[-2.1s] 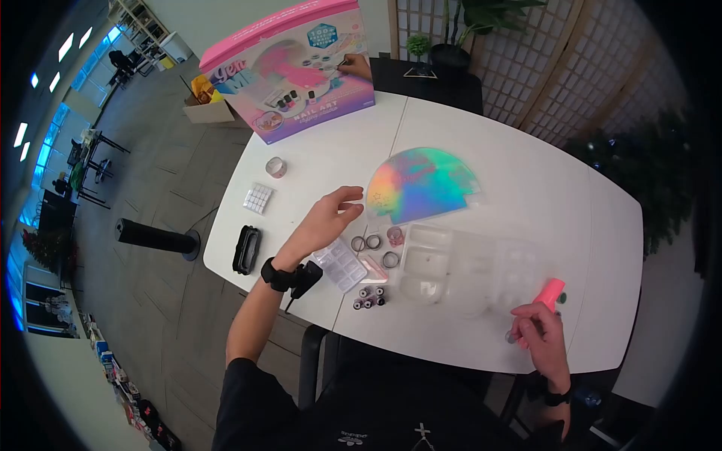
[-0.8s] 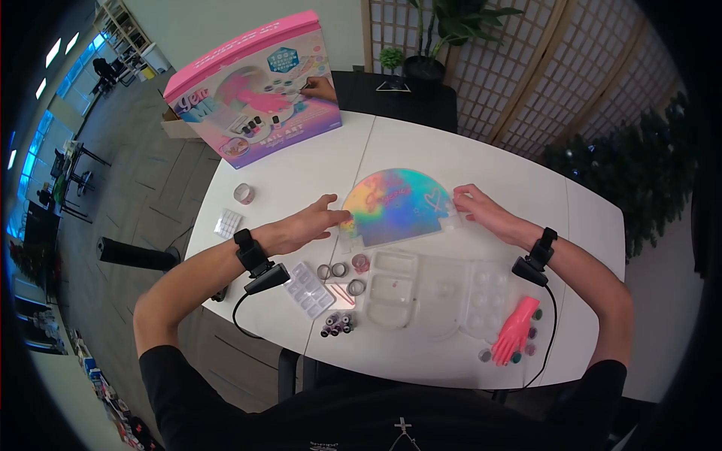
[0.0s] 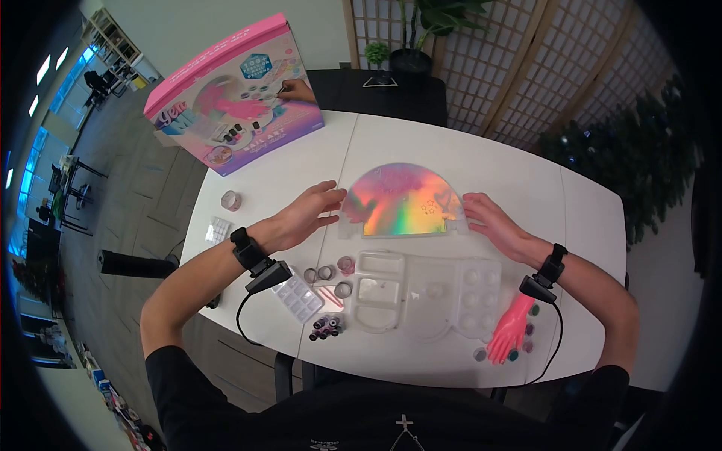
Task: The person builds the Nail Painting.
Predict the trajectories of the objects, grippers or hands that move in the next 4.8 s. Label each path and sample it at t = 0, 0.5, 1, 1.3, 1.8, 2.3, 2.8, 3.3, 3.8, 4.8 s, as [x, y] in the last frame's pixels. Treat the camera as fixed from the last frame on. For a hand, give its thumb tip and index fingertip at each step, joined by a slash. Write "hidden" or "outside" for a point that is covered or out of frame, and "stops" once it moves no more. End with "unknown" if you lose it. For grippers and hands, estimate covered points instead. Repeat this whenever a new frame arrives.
holographic semicircular backdrop panel: [402, 202] [418, 196] [435, 216] [435, 221] [439, 229] [439, 235] [436, 243] [436, 252] stops
left hand: [345, 191]/[335, 186] [354, 198]/[348, 189] [372, 237]/[362, 215] [369, 247]/[362, 216] [374, 256]/[366, 220] [382, 262]/[372, 224] [377, 273]/[373, 228] [370, 296]/[376, 241] [365, 297]/[389, 237] [341, 292]/[392, 246]
right hand: [468, 201]/[460, 200] [498, 207]/[487, 198] [515, 231]/[504, 217] [515, 240]/[503, 224] unknown

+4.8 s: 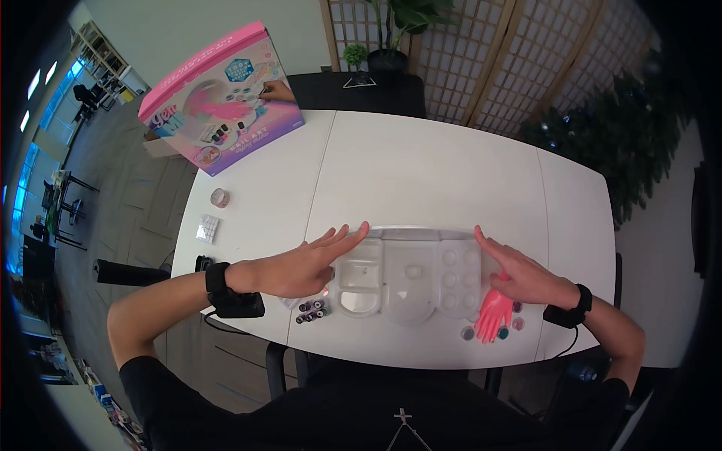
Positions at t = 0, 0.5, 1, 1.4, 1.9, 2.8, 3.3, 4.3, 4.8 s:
holographic semicircular backdrop panel: [415, 232] [394, 254] stops
pink nail file: [316, 284] [316, 284] [316, 283] [319, 284] [328, 269] [368, 248] [358, 249] stops
clear compartment box of false nails: [289, 302] [289, 302] [289, 302] [289, 302] [289, 302] [289, 302] [289, 302] [278, 288] [304, 253]
left hand: [322, 270]/[366, 223] [296, 264]/[300, 263] [300, 279]/[299, 274] [299, 277]/[300, 275] [307, 264]/[307, 260] [340, 250]/[338, 251] [336, 250]/[329, 247] [290, 312]/[266, 260] [302, 282]/[306, 239]
right hand: [495, 278]/[478, 225] [496, 286]/[487, 238] [455, 315]/[439, 283] [425, 310]/[408, 283] [411, 291]/[400, 278] [390, 267]/[377, 257] [381, 269]/[381, 263] [384, 284]/[371, 271] [356, 261]/[356, 250]

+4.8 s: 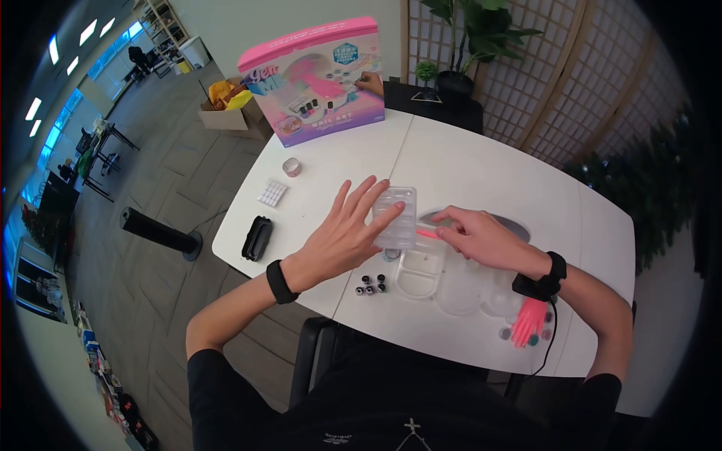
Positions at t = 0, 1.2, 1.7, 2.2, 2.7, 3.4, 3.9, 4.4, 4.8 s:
clear compartment box of false nails: [395, 218] [433, 225] stops
blue nail sticker roll: [391, 254] [391, 254] [391, 254] [391, 254] [391, 254] [391, 250] [426, 328] [440, 330] [447, 316]
left hand: [376, 251]/[402, 203] [414, 223]/[408, 223] [412, 225]/[407, 226] [412, 224]/[406, 223] [405, 221]/[403, 218] [383, 258]/[386, 254] [411, 336]/[415, 333] [426, 338]/[437, 319] [437, 335]/[440, 323]
right hand: [440, 232]/[436, 227] [450, 233]/[451, 244] [448, 234]/[452, 247] [449, 236]/[444, 240] [465, 249]/[455, 240] [486, 310]/[478, 292] [453, 342]/[441, 325] [445, 345]/[447, 339] [444, 331]/[454, 326]

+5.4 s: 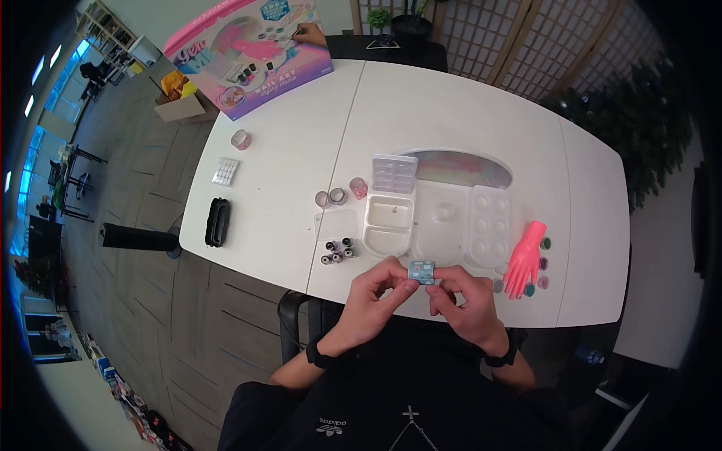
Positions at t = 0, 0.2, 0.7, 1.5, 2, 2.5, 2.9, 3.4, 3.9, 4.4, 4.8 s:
blue nail sticker roll: [421, 272] [419, 272] [425, 278] [425, 279] [432, 282] [421, 272] [416, 273] [419, 276] [424, 274] stops
left hand: [414, 284]/[416, 281] [414, 286]/[412, 284] [421, 293]/[409, 292] [418, 296]/[413, 291] [424, 301]/[425, 290] [413, 283]/[415, 276] [405, 276]/[410, 279] [404, 274]/[413, 280] [409, 280]/[418, 275] [420, 289]/[423, 276] [418, 289]/[419, 278]
right hand: [425, 290]/[425, 277] [424, 287]/[424, 280] [427, 288]/[431, 286] [422, 291]/[430, 294] [427, 290]/[437, 295] [428, 294]/[424, 276] [416, 297]/[418, 278] [416, 293]/[425, 286] [420, 289]/[430, 286] [424, 288]/[432, 285] [428, 285]/[423, 275]

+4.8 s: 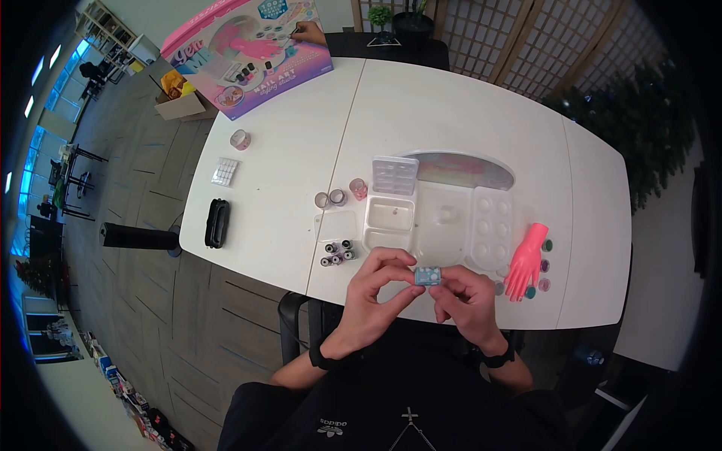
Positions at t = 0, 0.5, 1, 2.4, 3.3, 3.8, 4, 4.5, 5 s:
blue nail sticker roll: [428, 276] [431, 279] [431, 278] [401, 261] [379, 218] stops
left hand: [418, 294]/[419, 283] [418, 295]/[421, 284] [417, 289]/[426, 277] [385, 268]/[390, 262] [388, 299]/[395, 292] stops
right hand: [428, 289]/[423, 279] [430, 288]/[434, 293] [420, 290]/[437, 293] [404, 270]/[401, 253] [384, 220]/[389, 215] [383, 219]/[383, 216] [385, 217]/[383, 213] [387, 223]/[385, 218] [390, 221]/[384, 213]

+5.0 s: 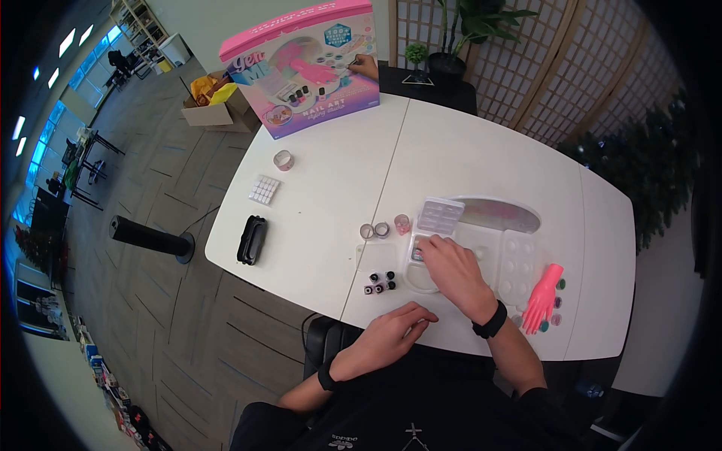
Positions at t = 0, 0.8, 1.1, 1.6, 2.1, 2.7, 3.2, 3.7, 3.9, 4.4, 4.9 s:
pink nail sticker roll: [403, 224] [403, 224] [402, 226] [423, 253] [452, 284] [468, 292] [464, 286] [462, 290] [457, 292] [463, 295] [452, 294]
left hand: [424, 324]/[433, 318] [384, 229]/[390, 223] [401, 229]/[400, 223] [417, 260]/[415, 252] [443, 299]/[445, 269] [457, 310]/[463, 295] [458, 303]/[452, 294] [457, 303]/[451, 300] [452, 302]/[446, 300] [458, 309]/[455, 303] [446, 296]/[444, 294]
right hand: [431, 256]/[426, 248] [430, 254]/[436, 248] [444, 264]/[447, 257] [443, 268]/[448, 248] [451, 298]/[458, 281] [465, 307]/[477, 297] [470, 298]/[475, 289] [465, 310]/[471, 298] [459, 309]/[466, 299] [471, 307]/[473, 297] [464, 312]/[461, 295]

